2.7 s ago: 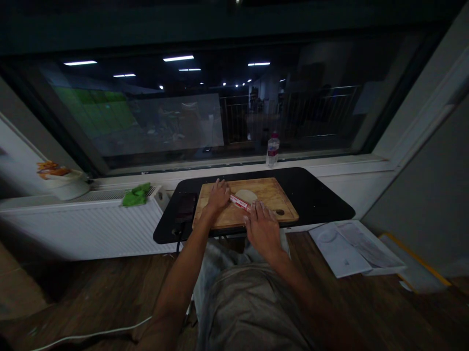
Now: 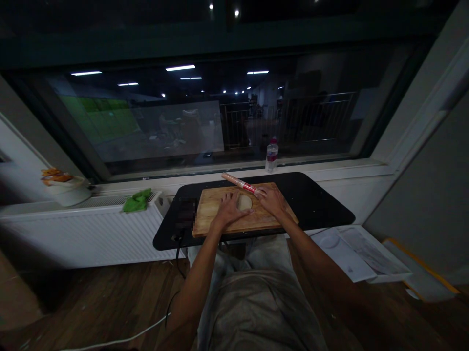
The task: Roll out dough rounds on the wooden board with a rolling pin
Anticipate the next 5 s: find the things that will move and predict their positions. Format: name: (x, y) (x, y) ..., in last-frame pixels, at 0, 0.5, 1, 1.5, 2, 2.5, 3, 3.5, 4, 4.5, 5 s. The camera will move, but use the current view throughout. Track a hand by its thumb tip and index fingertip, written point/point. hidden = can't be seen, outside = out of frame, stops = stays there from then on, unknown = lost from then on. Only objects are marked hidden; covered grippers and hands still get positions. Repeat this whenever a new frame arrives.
wooden rolling pin with red and white label: (245, 186) (244, 187) (240, 195) (240, 197) (240, 199) (241, 202) (242, 204) (242, 207) (241, 204) stops
left hand: (251, 209)/(240, 193) (251, 209)/(241, 194) (222, 190)/(220, 184) (225, 195)/(224, 194) (224, 196)/(224, 198) (224, 197)/(226, 200) (224, 203)/(224, 206) (223, 205)/(226, 208) (225, 200)/(227, 202) stops
right hand: (256, 191)/(255, 190) (255, 192)/(255, 190) (252, 197)/(250, 193) (253, 190)/(254, 193) (251, 192)/(253, 193) (256, 196)/(253, 195) (257, 201)/(253, 197) (259, 205)/(253, 200) (258, 199)/(254, 195) (250, 188)/(251, 190) (254, 190)/(253, 191)

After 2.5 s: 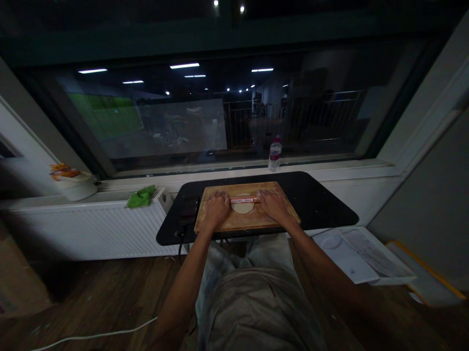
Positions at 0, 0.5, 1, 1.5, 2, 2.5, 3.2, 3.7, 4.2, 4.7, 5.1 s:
left hand: (226, 196)/(228, 198) (226, 201)/(227, 204) (225, 203)/(228, 206) (227, 199)/(229, 200) (229, 197)/(228, 200) (230, 198)/(227, 202) (230, 200)/(230, 204) (231, 206)/(232, 206) (231, 212)/(233, 205) (227, 197)/(227, 194) (226, 194)/(225, 190)
right hand: (259, 195)/(255, 194) (259, 200)/(255, 196) (261, 204)/(255, 199) (260, 198)/(256, 194) (252, 187)/(254, 189) (256, 189)/(256, 190) (260, 194)/(260, 193) (261, 196)/(261, 194) (263, 198)/(262, 194) (256, 189)/(257, 189) (255, 189)/(254, 190)

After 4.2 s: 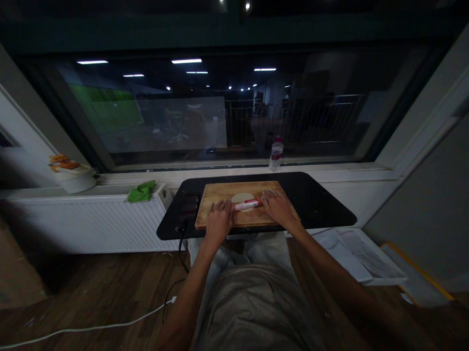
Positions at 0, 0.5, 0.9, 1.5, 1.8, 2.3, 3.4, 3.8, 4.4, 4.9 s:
wooden rolling pin with red and white label: (245, 205) (243, 199) (241, 196) (240, 201) (240, 204) (239, 204) (242, 197) (241, 199) stops
left hand: (230, 210)/(233, 203) (227, 195)/(226, 192) (226, 192)/(225, 188) unknown
right hand: (263, 197)/(261, 193) (256, 188)/(257, 188) (254, 188)/(254, 189) (254, 200)/(258, 199) (252, 206)/(257, 198) (251, 209)/(254, 201) (254, 188)/(254, 189) (257, 192)/(257, 193) (253, 207)/(256, 200) (254, 204)/(256, 200)

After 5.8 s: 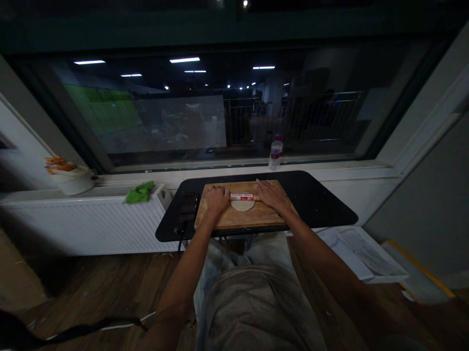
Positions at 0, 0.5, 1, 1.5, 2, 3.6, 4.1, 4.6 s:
right hand: (256, 187)/(255, 184) (255, 182)/(255, 179) (258, 193)/(256, 189) (257, 198)/(257, 197) (250, 220)/(248, 205) unknown

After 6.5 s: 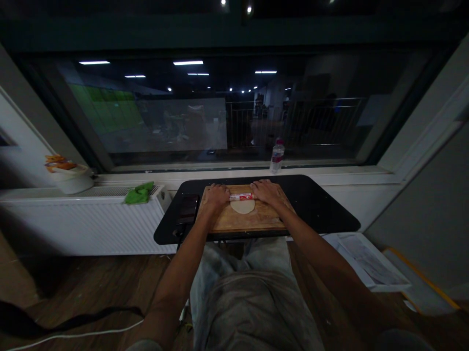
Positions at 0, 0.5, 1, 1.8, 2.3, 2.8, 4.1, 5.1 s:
wooden rolling pin with red and white label: (242, 197) (243, 201) (243, 207) (243, 202) (242, 199) (242, 195) (240, 195) (240, 202)
left hand: (227, 194)/(228, 193) (228, 195)/(227, 197) (229, 205)/(229, 204) (229, 195)/(227, 193) (228, 194)/(227, 192) (229, 191)/(228, 188) (230, 193)/(231, 190) (228, 199)/(231, 196)
right hand: (252, 185)/(253, 187) (256, 192)/(255, 193) (258, 205)/(258, 203) (256, 196)/(256, 199) (254, 189)/(255, 192) (254, 183)/(254, 185) (251, 185)/(250, 187) (247, 193)/(246, 189)

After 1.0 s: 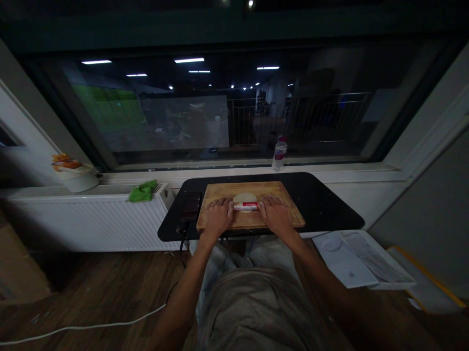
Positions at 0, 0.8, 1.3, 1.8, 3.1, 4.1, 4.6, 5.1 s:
wooden rolling pin with red and white label: (245, 206) (246, 201) (245, 197) (244, 193) (243, 194) (242, 200) stops
left hand: (231, 203)/(232, 203) (231, 194)/(230, 191) (231, 193)/(230, 191) (232, 189)/(231, 187) (233, 191)/(234, 189) (230, 198)/(233, 194) unknown
right hand: (261, 203)/(261, 201) (259, 194)/(258, 197) (256, 187)/(258, 190) (257, 182)/(256, 184) (253, 184)/(252, 185) (249, 191)/(248, 187) (250, 194)/(249, 189) (250, 195)/(249, 189)

